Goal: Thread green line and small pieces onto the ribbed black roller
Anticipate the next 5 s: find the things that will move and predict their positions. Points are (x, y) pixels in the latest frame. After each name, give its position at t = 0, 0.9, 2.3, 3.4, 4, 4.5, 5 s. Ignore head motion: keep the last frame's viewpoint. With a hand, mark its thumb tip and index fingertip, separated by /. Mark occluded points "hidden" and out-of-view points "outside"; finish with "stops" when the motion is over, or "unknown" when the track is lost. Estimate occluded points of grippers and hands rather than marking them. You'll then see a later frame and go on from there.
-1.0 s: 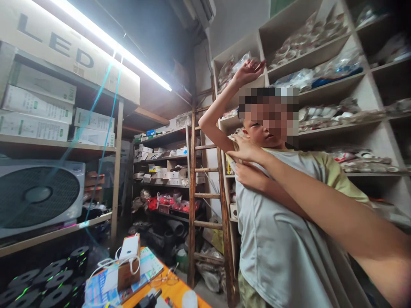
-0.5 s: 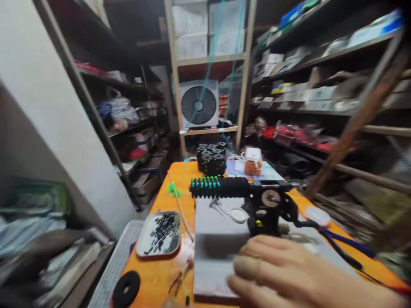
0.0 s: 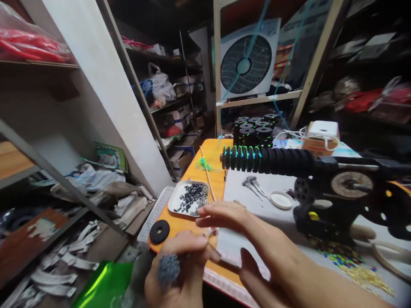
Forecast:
bundle of gray rubber stoppers on wires: (168, 270) (211, 227) hidden (189, 226) (173, 232) (161, 237) (198, 228)
left hand: (208, 250)/(204, 248) (214, 228)/(212, 220) unknown
right hand: (243, 257)/(201, 213) (224, 221)/(220, 230) (222, 234)/(210, 240) (228, 219)/(223, 228) (240, 166)/(231, 162) (236, 181)/(230, 187) (229, 240)/(230, 246)

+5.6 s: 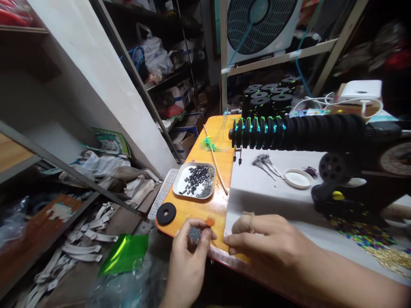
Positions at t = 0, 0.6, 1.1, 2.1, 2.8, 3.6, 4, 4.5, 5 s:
bundle of gray rubber stoppers on wires: (195, 235) (210, 257) (188, 259) (192, 261) (201, 277) (216, 271) (202, 246) (190, 224) (235, 240)
bundle of orange rubber stoppers on wires: (210, 222) (223, 243) (197, 248) (204, 253) (216, 271) (231, 265) (214, 231) (200, 205) (199, 196)
left hand: (208, 226)/(208, 230) (231, 244)/(229, 250) (208, 246)/(209, 255) (215, 256)/(217, 271) (226, 274)/(229, 284) (241, 264)/(240, 271) unknown
right hand: (233, 254)/(226, 251) (229, 238)/(225, 249) (234, 253)/(226, 261) (249, 262)/(234, 266) (259, 265)/(242, 274) (255, 270)/(241, 270) (265, 272)/(253, 284) (258, 241)/(255, 253) (258, 235)/(255, 250)

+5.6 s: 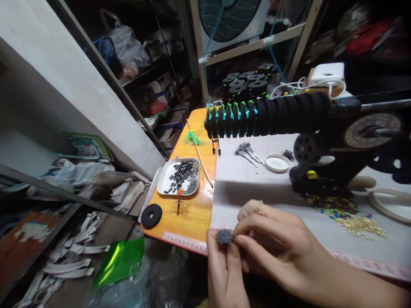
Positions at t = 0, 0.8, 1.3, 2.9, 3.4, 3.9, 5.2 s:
bundle of gray rubber stoppers on wires: (224, 237) (205, 237) (215, 237) (206, 173) (177, 205) (191, 243) (190, 262)
left hand: (231, 240)/(217, 228) (214, 241)/(227, 253) (222, 241)/(230, 243) (199, 179)/(201, 183) (205, 207)/(201, 211) (226, 239)/(222, 242) (227, 248)/(221, 252)
right hand: (243, 235)/(235, 244) (240, 225)/(238, 241) (238, 243)/(229, 247) (246, 234)/(240, 247) (243, 236)/(237, 248) (243, 248)/(251, 260) (238, 244)/(239, 254)

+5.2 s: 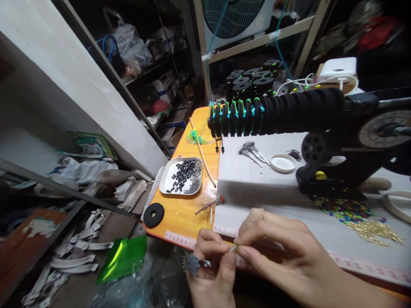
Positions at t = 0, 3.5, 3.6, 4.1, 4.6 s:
bundle of gray rubber stoppers on wires: (192, 264) (172, 282) (185, 260) (213, 264) (201, 261)
left hand: (231, 251)/(224, 255) (199, 265)/(201, 252) (197, 264)/(206, 255) (220, 265)/(224, 257) (212, 262)/(219, 262)
right hand: (242, 246)/(244, 257) (237, 282)/(226, 297) (235, 270)/(230, 287) (225, 274)/(225, 288) (232, 265)/(225, 279)

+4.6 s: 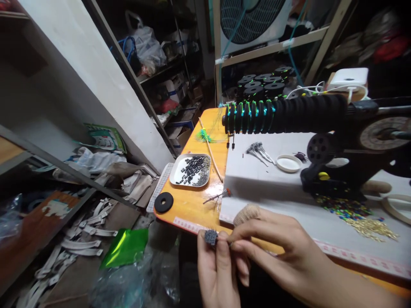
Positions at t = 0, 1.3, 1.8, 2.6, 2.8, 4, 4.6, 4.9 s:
bundle of gray rubber stoppers on wires: (211, 237) (213, 247) (214, 247) (209, 254) (181, 194) (227, 244) (205, 250) (207, 249)
bundle of orange rubber stoppers on wires: (227, 192) (227, 192) (227, 192) (227, 192) (227, 192) (241, 233) (220, 241) (222, 240)
left hand: (221, 236)/(225, 240) (219, 242)/(229, 253) (219, 241)/(229, 254) (220, 244)/(227, 253) (198, 186)/(200, 192) (250, 235)/(241, 235) (227, 234)/(228, 243) (229, 234)/(230, 244)
right hand: (240, 238)/(233, 247) (251, 235)/(245, 242) (250, 232)/(245, 240) (257, 243)/(245, 251) (262, 220)/(259, 227) (255, 228)/(250, 238) (251, 232)/(243, 238) (253, 232)/(245, 240)

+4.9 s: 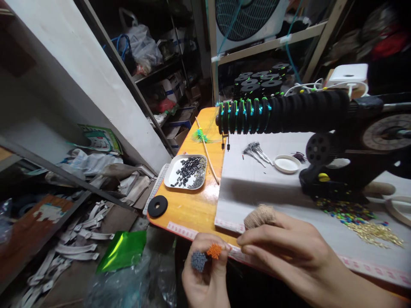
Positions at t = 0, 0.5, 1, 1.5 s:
bundle of gray rubber stoppers on wires: (199, 261) (201, 259) (202, 262) (168, 226)
bundle of orange rubber stoppers on wires: (215, 251) (216, 250) (214, 256) (182, 217)
left hand: (223, 244)/(224, 254) (223, 243)/(224, 253) (229, 252)/(230, 258) (181, 218)/(184, 218)
right hand: (248, 242)/(240, 251) (246, 246)/(237, 248) (250, 250)/(242, 259) (252, 234)/(245, 242)

